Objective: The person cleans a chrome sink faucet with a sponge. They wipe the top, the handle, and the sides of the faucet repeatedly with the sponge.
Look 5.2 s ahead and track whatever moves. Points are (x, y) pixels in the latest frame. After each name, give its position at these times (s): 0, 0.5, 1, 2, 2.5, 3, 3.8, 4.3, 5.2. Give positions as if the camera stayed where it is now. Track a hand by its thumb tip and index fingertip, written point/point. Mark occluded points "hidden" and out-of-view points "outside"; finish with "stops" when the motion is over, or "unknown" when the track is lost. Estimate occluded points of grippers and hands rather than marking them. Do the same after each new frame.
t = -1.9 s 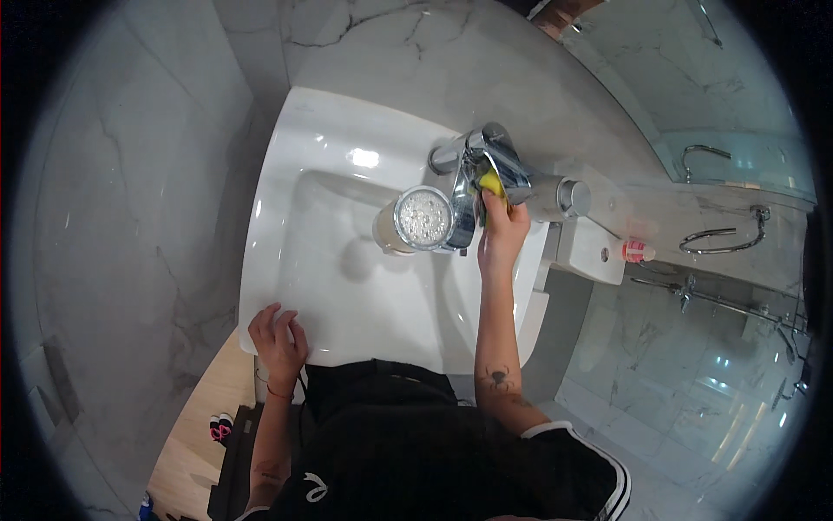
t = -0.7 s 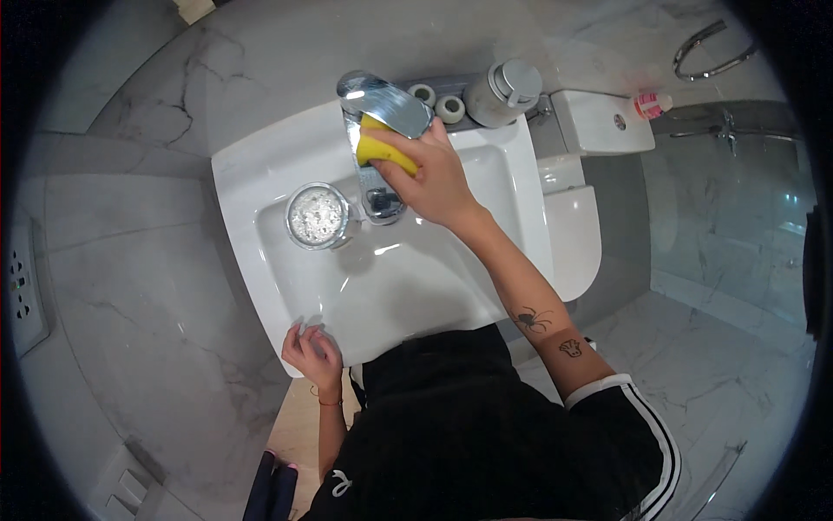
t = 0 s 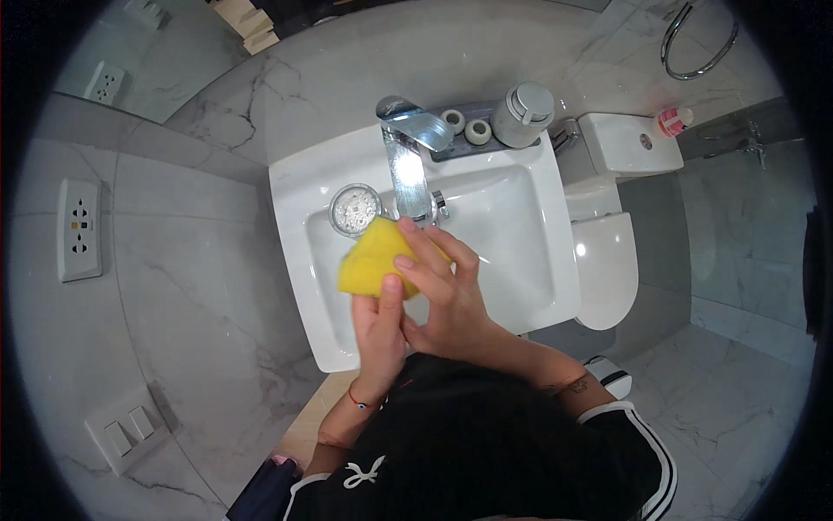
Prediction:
yellow and green sponge: (381, 259) (378, 154) (351, 133) (381, 159) (380, 170) (368, 161) (389, 137) (387, 120) (394, 121)
left hand: (389, 278)/(380, 248) (389, 146)/(380, 140) (377, 129)/(361, 127) (390, 145)/(378, 142) (399, 166)/(388, 159) (379, 165)/(376, 151) (395, 149)/(381, 113) (385, 128)/(392, 100) (395, 112)/(397, 107)
right hand: (399, 299)/(404, 251) (539, 240)/(551, 209) (571, 256)/(574, 238) (572, 249)/(571, 236) (552, 236)/(549, 222) (563, 241)/(560, 230) (560, 227)/(555, 223) (550, 220)/(545, 217) (545, 219)/(541, 212)

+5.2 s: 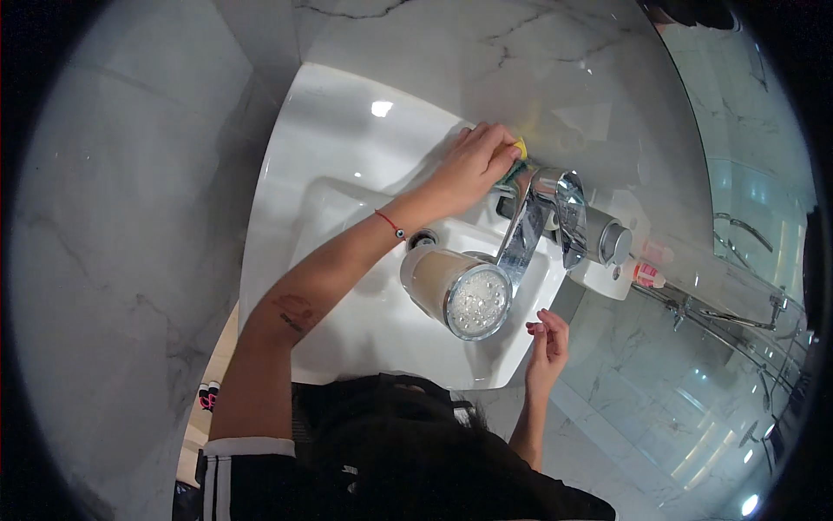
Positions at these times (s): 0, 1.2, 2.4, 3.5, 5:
yellow and green sponge: (514, 159) (510, 161) (486, 185) (518, 197) (489, 213)
left hand: (530, 157)/(526, 146) (511, 155)/(512, 145) (481, 203)/(481, 171) (382, 141)/(379, 123) (216, 251)/(209, 217)
right hand: (542, 325)/(541, 315) (539, 321)/(537, 311) (489, 255)/(502, 237) (492, 220)/(539, 188) (464, 230)/(484, 217)

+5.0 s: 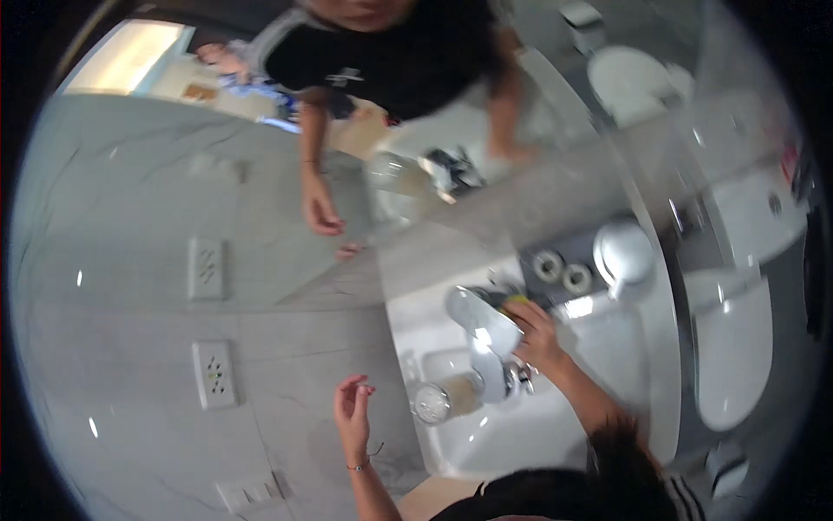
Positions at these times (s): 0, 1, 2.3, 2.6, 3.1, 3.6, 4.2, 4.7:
yellow and green sponge: (517, 309) (481, 290) (503, 336) (516, 340) (501, 293) (541, 365) (575, 357) (548, 377)
left hand: (362, 385)/(360, 376) (370, 412)/(368, 402) (387, 444)/(386, 435) (391, 434)/(390, 424) (375, 435)/(373, 425) (365, 445)/(361, 434) (372, 452)/(370, 440) unknown
right hand: (508, 331)/(506, 317) (478, 307)/(464, 285) (509, 328)/(478, 321) (523, 333)/(495, 334) (526, 306)/(503, 298) (549, 369)/(526, 352) (564, 379)/(553, 363) (553, 399)/(533, 387)

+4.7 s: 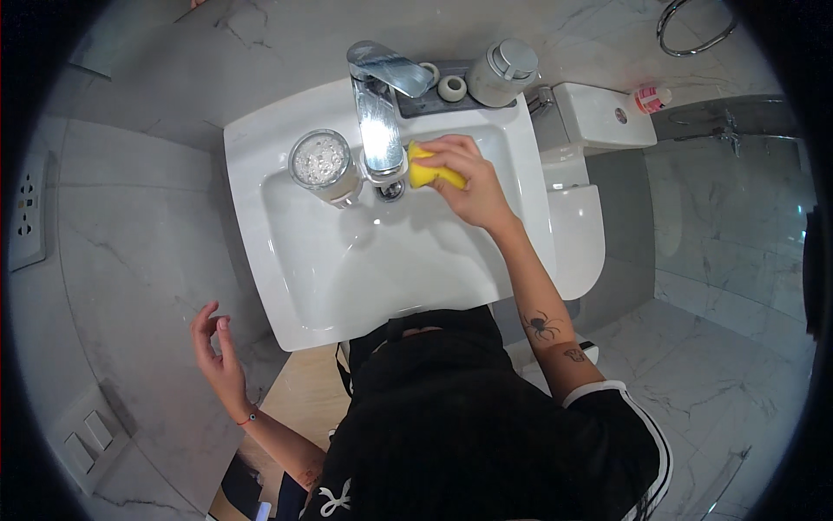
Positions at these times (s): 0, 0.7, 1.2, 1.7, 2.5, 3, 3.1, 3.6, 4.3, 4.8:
yellow and green sponge: (431, 167) (444, 195) (421, 177) (422, 165) (415, 209) (358, 39) (356, 48) (486, 153) (463, 155) (391, 131)
right hand: (434, 196)/(416, 176) (438, 201)/(432, 174) (414, 176)/(421, 155) (416, 178)/(422, 158) (442, 208)/(444, 167) (360, 69)/(351, 32) (361, 75)/(346, 45) (487, 152)/(480, 127) (459, 168)/(460, 142) (380, 138)/(408, 115)

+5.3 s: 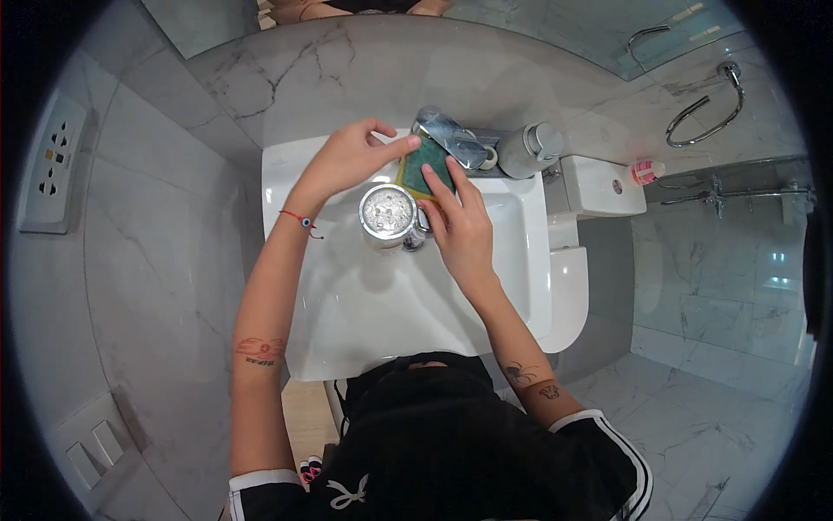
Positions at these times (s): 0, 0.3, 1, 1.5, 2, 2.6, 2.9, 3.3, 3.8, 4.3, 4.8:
yellow and green sponge: (424, 167) (409, 160) (433, 238) (476, 214) (393, 163) (453, 288) (479, 246) (456, 209) (454, 194) (449, 216) (466, 257)
left hand: (411, 138)/(389, 134) (411, 137)/(400, 138) (400, 158)/(381, 162) (395, 112)/(382, 124) (320, 182)/(328, 186) (353, 218)/(357, 215) (462, 280)/(441, 232) (454, 292)/(453, 264) (407, 278)/(408, 258) (427, 268)/(424, 241) (468, 282)/(441, 252)
right hand: (426, 202)/(430, 163) (415, 191)/(419, 154) (457, 262)/(445, 241) (474, 231)/(490, 203) (412, 189)/(408, 154) (464, 295)/(455, 272) (487, 244)/(481, 225) (452, 205)/(450, 190) (445, 189)/(445, 179) (444, 223)/(445, 203) (484, 239)/(466, 228)

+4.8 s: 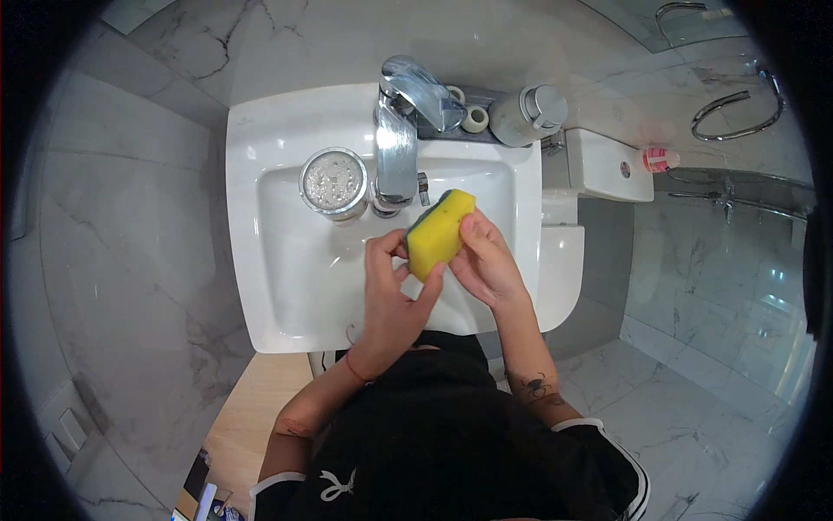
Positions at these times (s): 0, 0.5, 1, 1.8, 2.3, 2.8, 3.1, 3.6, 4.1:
yellow and green sponge: (439, 234) (453, 184) (447, 179) (443, 162) (433, 193) (435, 189) (435, 181) (427, 159) (431, 186)
left hand: (439, 264)/(408, 228) (449, 224)/(449, 224) (450, 257)/(457, 257) (424, 252)/(435, 263) (430, 241)/(407, 216) (439, 258)/(425, 233) (415, 258)/(406, 240) (377, 251)/(374, 234) (402, 244)/(407, 211)
right hand: (461, 216)/(443, 201) (430, 167)/(433, 159) (423, 173)/(429, 167) (417, 155)/(423, 151) (423, 177)/(424, 169) (415, 160)/(425, 160) (416, 155)/(429, 160) (413, 140)/(414, 145) (416, 155)/(414, 156)

